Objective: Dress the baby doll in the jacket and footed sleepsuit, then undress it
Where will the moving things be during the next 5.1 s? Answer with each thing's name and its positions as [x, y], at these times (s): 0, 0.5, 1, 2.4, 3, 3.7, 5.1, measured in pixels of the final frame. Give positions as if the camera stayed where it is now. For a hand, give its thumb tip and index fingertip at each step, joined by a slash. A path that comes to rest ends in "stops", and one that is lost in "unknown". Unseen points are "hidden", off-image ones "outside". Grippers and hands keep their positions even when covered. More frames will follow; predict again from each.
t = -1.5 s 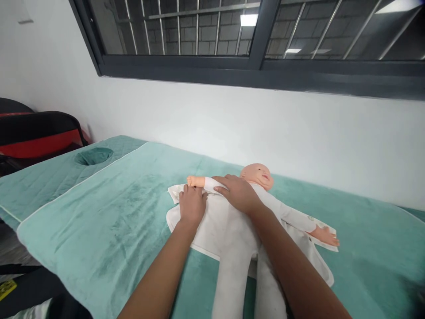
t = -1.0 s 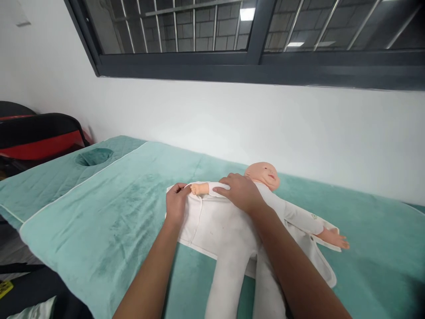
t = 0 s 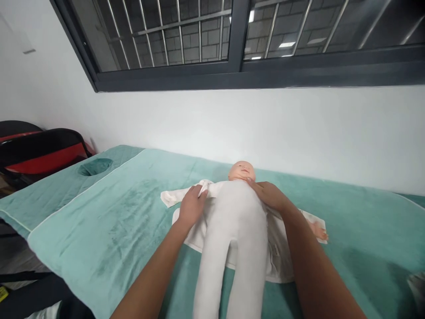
baby doll: [236, 217] [228, 224] [229, 223] [226, 228] [217, 223] [223, 229] [218, 239]
white printed baby jacket: [238, 220] [251, 230] [235, 224] [249, 226] [251, 226] [267, 221] [196, 218]
left hand: [206, 190]/[206, 194] [227, 201]/[225, 201] [171, 207]/[173, 196] [259, 209]/[263, 195] [253, 195]/[263, 195] [254, 183]/[253, 182] [202, 241]/[211, 236]
right hand: [247, 179]/[248, 193] [235, 182]/[233, 189] [236, 182]/[234, 189] [294, 197]/[286, 208] [276, 204]/[275, 207] [263, 213]/[258, 196] [221, 212]/[219, 195]

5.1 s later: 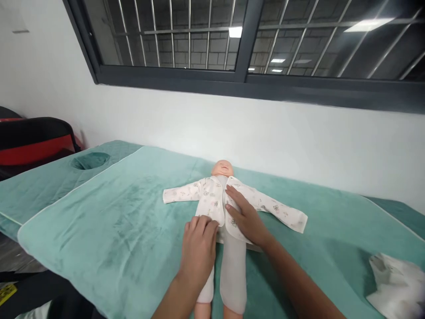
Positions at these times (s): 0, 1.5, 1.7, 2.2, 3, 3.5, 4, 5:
white printed baby jacket: [223, 204] [231, 214] stops
white printed sleepsuit pants: [398, 285] outside [321, 272] [208, 282] [193, 314] [232, 248] outside outside
left hand: [212, 231]/[220, 227] [203, 229]/[205, 219] [202, 234]/[202, 222] [184, 250]/[185, 224] [200, 238]/[207, 209] [196, 234]/[198, 212] [218, 273]/[216, 251] [248, 298]/[230, 307]
right hand: [228, 206]/[225, 191] [374, 278]/[371, 271] [329, 253]/[318, 236] [246, 240]/[242, 239] [240, 290]/[208, 266] [289, 217]/[263, 207] outside/[239, 231] [256, 224]/[234, 220]

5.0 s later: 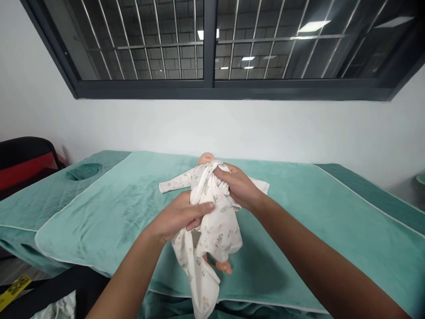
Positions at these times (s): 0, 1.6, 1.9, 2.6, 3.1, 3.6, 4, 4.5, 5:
baby doll: [209, 208] [209, 208] [209, 208] [209, 208] [209, 208] [209, 208] [209, 208] [209, 208] [213, 200]
white printed sleepsuit pants: [209, 226] [210, 256] [219, 284] [215, 266] [226, 268] [225, 268] [221, 266] [225, 256] [228, 254]
left hand: [211, 200]/[206, 210] [209, 220]/[213, 219] [222, 257]/[225, 249] [221, 248]/[223, 243] [241, 262]/[243, 252] [236, 254]/[240, 248] [217, 231]/[218, 235] [230, 223]/[229, 219] [228, 231]/[229, 223]
right hand: [213, 169]/[206, 174] [219, 262]/[209, 260] [235, 284]/[222, 277] [235, 235]/[230, 234] [232, 234]/[224, 230] [232, 234]/[225, 227] [233, 234]/[226, 228] [234, 212]/[229, 214] [233, 222]/[223, 224]

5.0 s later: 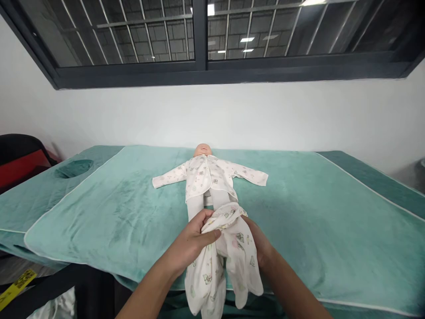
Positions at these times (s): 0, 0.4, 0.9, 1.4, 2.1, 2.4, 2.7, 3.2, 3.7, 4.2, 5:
white printed sleepsuit pants: [222, 253] [219, 253] [215, 242] [212, 232] [208, 235] [208, 235] [205, 232] [204, 231] [202, 231] [204, 241] [202, 265]
left hand: [222, 229]/[224, 219] [219, 224]/[217, 206] [212, 203]/[213, 195] [214, 199]/[215, 193] [209, 196]/[209, 187] [205, 195]/[205, 192] [193, 190]/[198, 190] [193, 197]/[199, 192] [199, 219]/[203, 208] [189, 219]/[186, 209] [184, 263]/[187, 252]
right hand: [229, 217]/[218, 219] [226, 218]/[217, 220] [231, 203]/[226, 197] [231, 198]/[229, 194] [224, 203]/[215, 194] [208, 204]/[210, 202] [205, 219]/[200, 211] [202, 201]/[193, 198] [199, 201]/[193, 195] [195, 219]/[196, 221] [197, 236]/[203, 235]

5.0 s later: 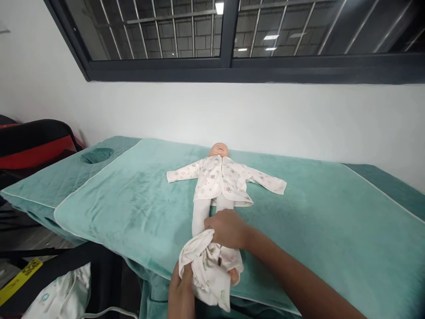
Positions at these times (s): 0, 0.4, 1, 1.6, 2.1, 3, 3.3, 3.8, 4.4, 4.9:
baby doll: [214, 199] [214, 199] [214, 199] [214, 199] [214, 199] [214, 199] [216, 193] [216, 195] [215, 191] [216, 191]
white printed sleepsuit pants: [209, 266] [210, 256] [209, 232] [212, 235] [212, 235] [212, 225] [213, 224] [214, 220] [211, 209] [213, 208]
left hand: [193, 261]/[195, 251] [190, 225]/[191, 231] [193, 188]/[191, 199] [211, 194]/[212, 187] unknown
right hand: [208, 237]/[213, 237] [209, 241]/[207, 234] [213, 211]/[212, 211] [223, 187]/[228, 186] [274, 197]/[276, 198] [224, 199]/[236, 205] [232, 191]/[237, 197] [234, 168]/[234, 173] [232, 164]/[231, 169] [230, 165]/[236, 169]

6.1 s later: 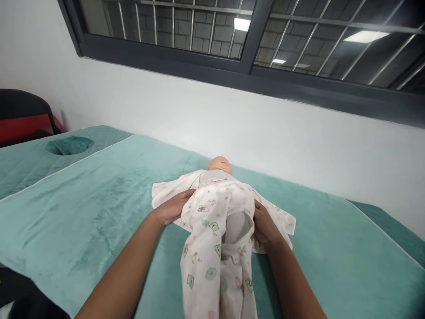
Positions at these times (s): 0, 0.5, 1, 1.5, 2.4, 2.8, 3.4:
baby doll: [218, 217] [220, 215] [218, 216] [215, 215] [213, 211] [212, 211] [209, 216]
white printed sleepsuit pants: [218, 246] [218, 246] [214, 247] [210, 243] [211, 239] [209, 240] [208, 242]
left hand: [202, 202]/[205, 196] [207, 197]/[207, 191] [197, 192]/[202, 186] [199, 184]/[200, 185] [196, 182]/[197, 180] [192, 178]/[194, 177] [186, 183]/[191, 180]
right hand: [241, 206]/[237, 196] [239, 202]/[237, 193] [242, 201]/[239, 196] [236, 184]/[238, 187] [226, 175]/[226, 178] [223, 172]/[226, 175] [235, 196]/[234, 193]

